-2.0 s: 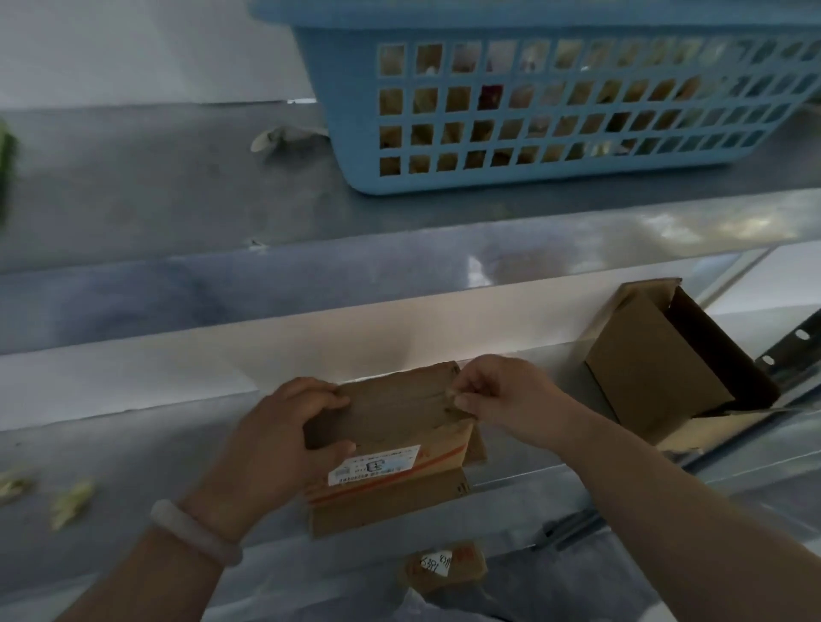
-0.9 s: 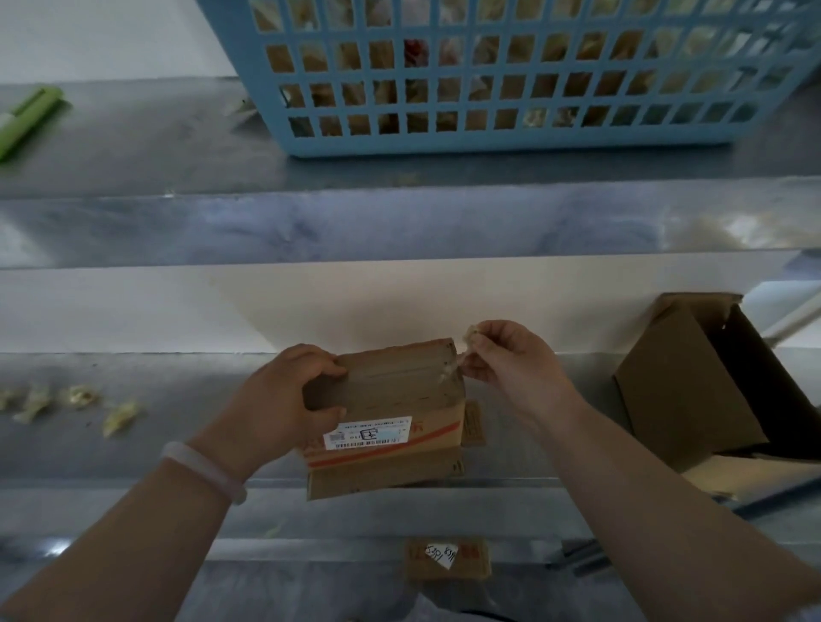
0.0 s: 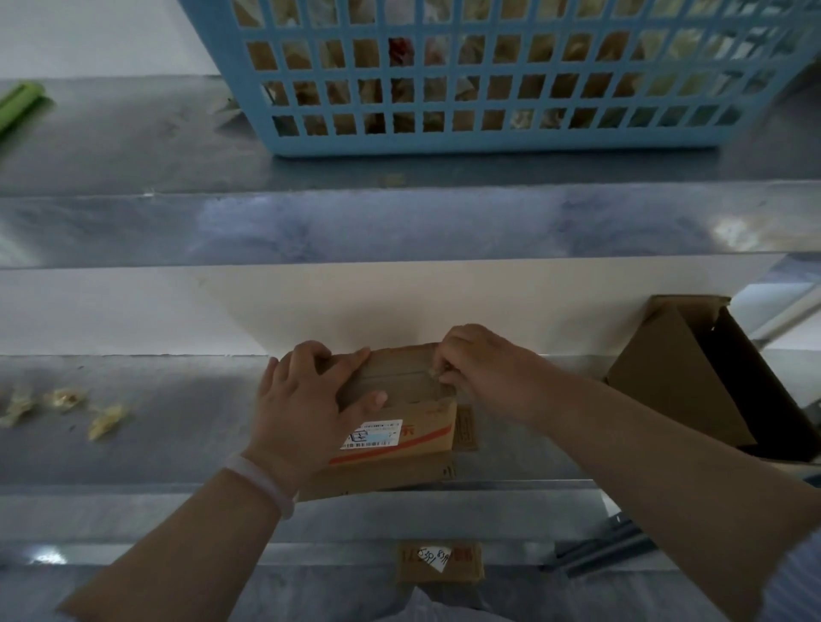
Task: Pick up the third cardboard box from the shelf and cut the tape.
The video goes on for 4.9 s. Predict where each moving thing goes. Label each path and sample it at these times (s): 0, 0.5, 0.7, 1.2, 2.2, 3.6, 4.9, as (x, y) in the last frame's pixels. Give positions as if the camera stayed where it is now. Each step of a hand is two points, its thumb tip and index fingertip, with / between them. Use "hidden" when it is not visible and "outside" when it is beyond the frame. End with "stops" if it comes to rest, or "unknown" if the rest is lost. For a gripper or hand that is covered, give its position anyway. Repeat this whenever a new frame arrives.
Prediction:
small cardboard box with white label and red stripe: (378, 418) (380, 418) (380, 417) (382, 417) (380, 418) (373, 414) (332, 425)
crumpled scrap of clear tape: (439, 373) (449, 363) (448, 365) (462, 348) (507, 373) hidden hidden
left hand: (380, 386)/(359, 351) (380, 389)/(361, 349) (379, 390)/(361, 347) (379, 391)/(361, 347) (379, 391)/(362, 348) (331, 371)/(329, 342) (322, 382)/(335, 357)
right hand: (441, 375)/(439, 374) (447, 352)/(445, 357) (445, 362)/(443, 364) (464, 359)/(451, 338) (506, 376)/(498, 375) (444, 370)/(455, 330) (393, 392)/(412, 379)

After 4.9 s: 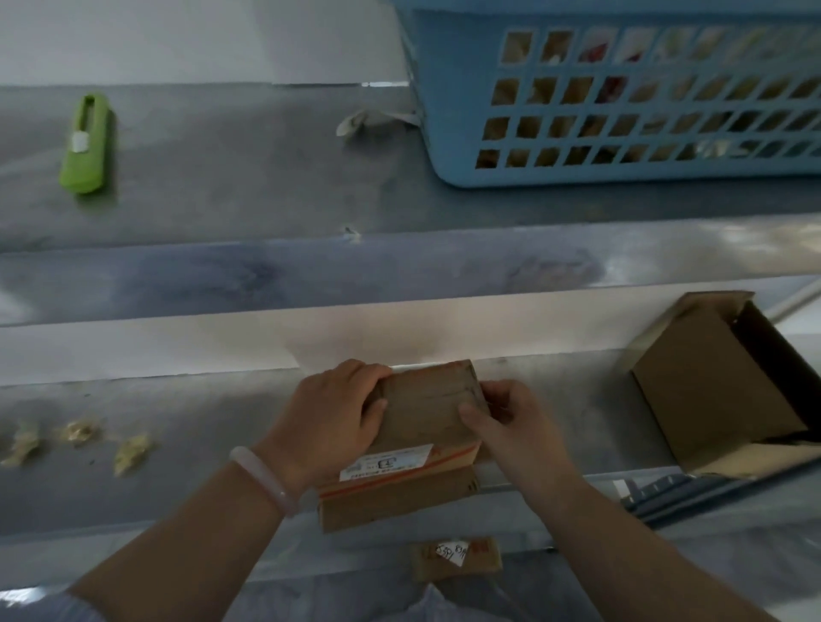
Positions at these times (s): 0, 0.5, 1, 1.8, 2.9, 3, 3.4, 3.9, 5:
small cardboard box with white label and red stripe: (400, 440) (408, 444) (473, 399) stops
left hand: (387, 397)/(394, 370) (444, 420)/(442, 370) (449, 408)/(427, 325) (424, 398)/(411, 354) (407, 389)/(412, 348) (403, 389)/(407, 358) (419, 392)/(409, 361) (406, 381)/(411, 363) (446, 386)/(448, 342)
right hand: (460, 403)/(475, 388) (471, 423)/(462, 388) (481, 427)/(491, 327) (538, 313)/(518, 309) (458, 414)/(448, 342) (459, 414)/(447, 341) (460, 417)/(448, 346) (462, 413)/(453, 345) (467, 413)/(451, 378)

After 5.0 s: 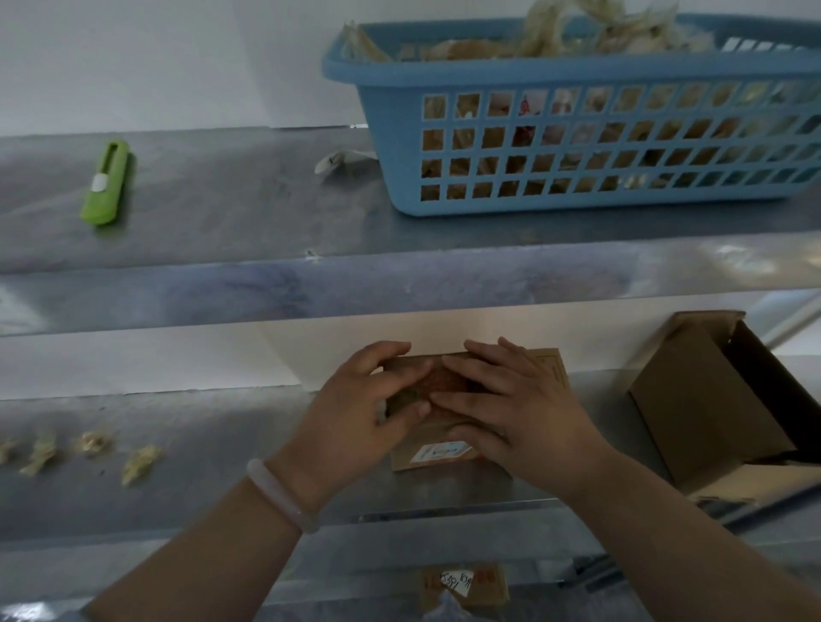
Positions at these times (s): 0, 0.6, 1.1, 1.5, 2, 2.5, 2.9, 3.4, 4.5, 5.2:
small cardboard box with white label and red stripe: (459, 410) (454, 414) (453, 415) (454, 414) (433, 399) (419, 418) (431, 434) (436, 407) (398, 407) (400, 408)
left hand: (428, 400)/(431, 358) (413, 393)/(417, 389) (410, 383)/(417, 382) (411, 383)/(413, 378) (384, 441)/(345, 351) (396, 427)/(362, 336) (380, 412)/(390, 374) (406, 455)/(397, 345) (392, 438)/(401, 356) (390, 436)/(400, 356)
right hand: (448, 426)/(434, 392) (446, 436)/(449, 391) (444, 432)/(446, 386) (444, 429)/(446, 382) (480, 419)/(507, 324) (506, 387)/(513, 354) (522, 396)/(519, 360) (532, 401)/(527, 372) (460, 379)/(439, 350) (458, 374)/(436, 351)

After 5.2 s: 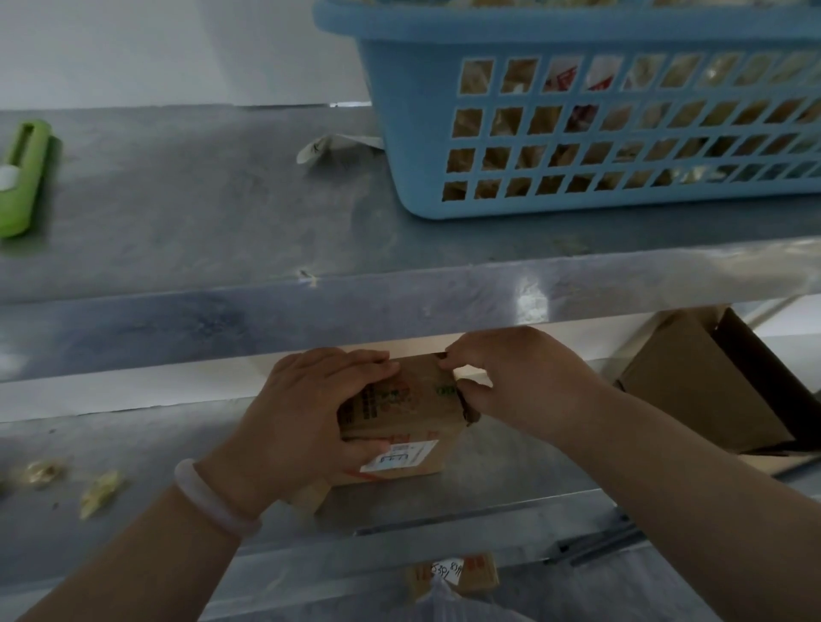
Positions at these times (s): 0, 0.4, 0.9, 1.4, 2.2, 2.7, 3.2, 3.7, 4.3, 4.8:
right hand: (458, 380)/(433, 356) (452, 376)/(446, 375) (444, 377)/(439, 373) (455, 368)/(458, 377) (466, 375)/(466, 385) (451, 366)/(458, 375) (456, 376)/(458, 387) (450, 375)/(455, 386) (444, 380)/(445, 387) (408, 386)/(415, 391)

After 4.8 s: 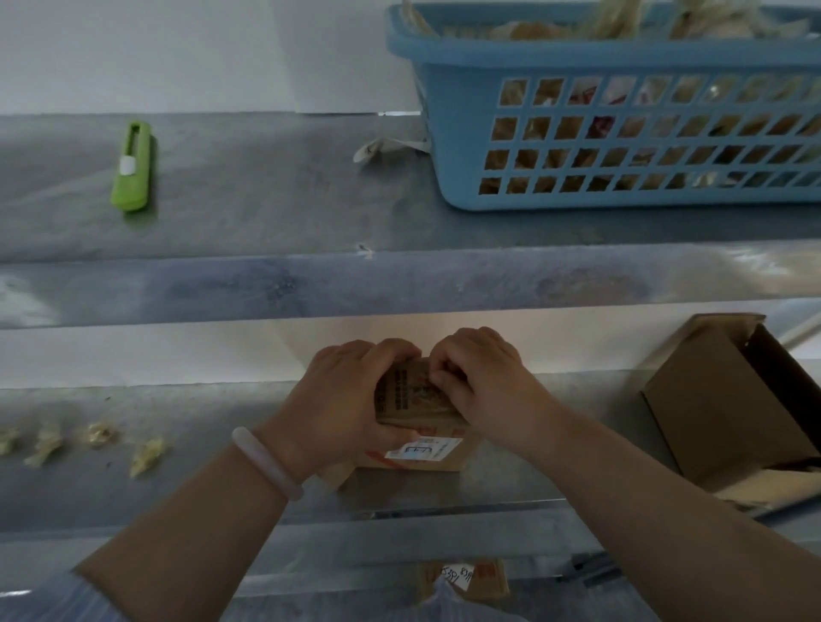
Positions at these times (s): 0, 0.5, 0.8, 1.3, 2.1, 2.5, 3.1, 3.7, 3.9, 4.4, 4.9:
small cardboard box with white label and red stripe: (418, 417) (414, 416) (411, 415) (407, 416) (402, 412) (403, 411) (396, 415) (393, 418) (396, 415) (405, 407) (405, 408)
strip of tape with brown paper backing: hidden hidden hidden hidden hidden hidden (370, 371) (369, 378) (380, 373) (450, 343) (560, 371)
left hand: (422, 440)/(417, 357) (424, 436)/(419, 352) (421, 438)/(417, 327) (421, 437)/(418, 324) (408, 423)/(393, 343) (409, 417)/(396, 349) (380, 389)/(397, 350) (373, 389)/(389, 343) (381, 400)/(392, 339) stops
right hand: (431, 374)/(437, 378) (417, 374)/(426, 366) (419, 370)/(420, 373) (417, 370)/(418, 372) (389, 361)/(392, 361) (395, 368)/(396, 373) (365, 363)/(378, 358) (371, 369)/(376, 372) (379, 362)/(384, 367) (455, 296)/(449, 314) (577, 333)/(565, 337)

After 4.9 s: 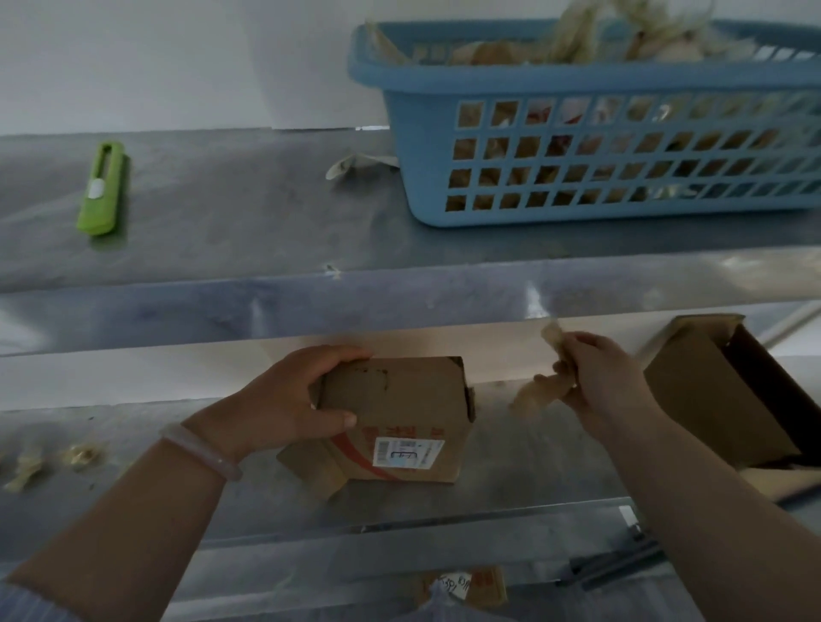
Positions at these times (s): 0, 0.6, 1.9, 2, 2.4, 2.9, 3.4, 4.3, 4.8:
small cardboard box with white label and red stripe: (391, 419) (397, 406) (398, 449) (399, 448) (406, 444) (405, 445) (420, 445) (427, 441) (427, 443)
strip of tape with brown paper backing: (546, 377) (487, 409) hidden hidden hidden hidden hidden hidden hidden
narrow strip of clear tape: hidden hidden (416, 397) (428, 397) (462, 388) (448, 394) (485, 373) (478, 372) (488, 377)
left hand: (362, 415)/(372, 347) (391, 431)/(374, 335) (362, 437)/(331, 383) (361, 437)/(331, 384) (362, 438)/(337, 387) (362, 432)/(366, 387) (410, 420)/(410, 388) stops
right hand: (562, 338)/(550, 343) (474, 366)/(464, 365) (430, 350)/(420, 357) (445, 348)/(434, 350) (492, 339)/(466, 339) (443, 389)/(439, 387) (492, 358)/(485, 358) (471, 378)/(479, 379) (492, 381)/(503, 395)

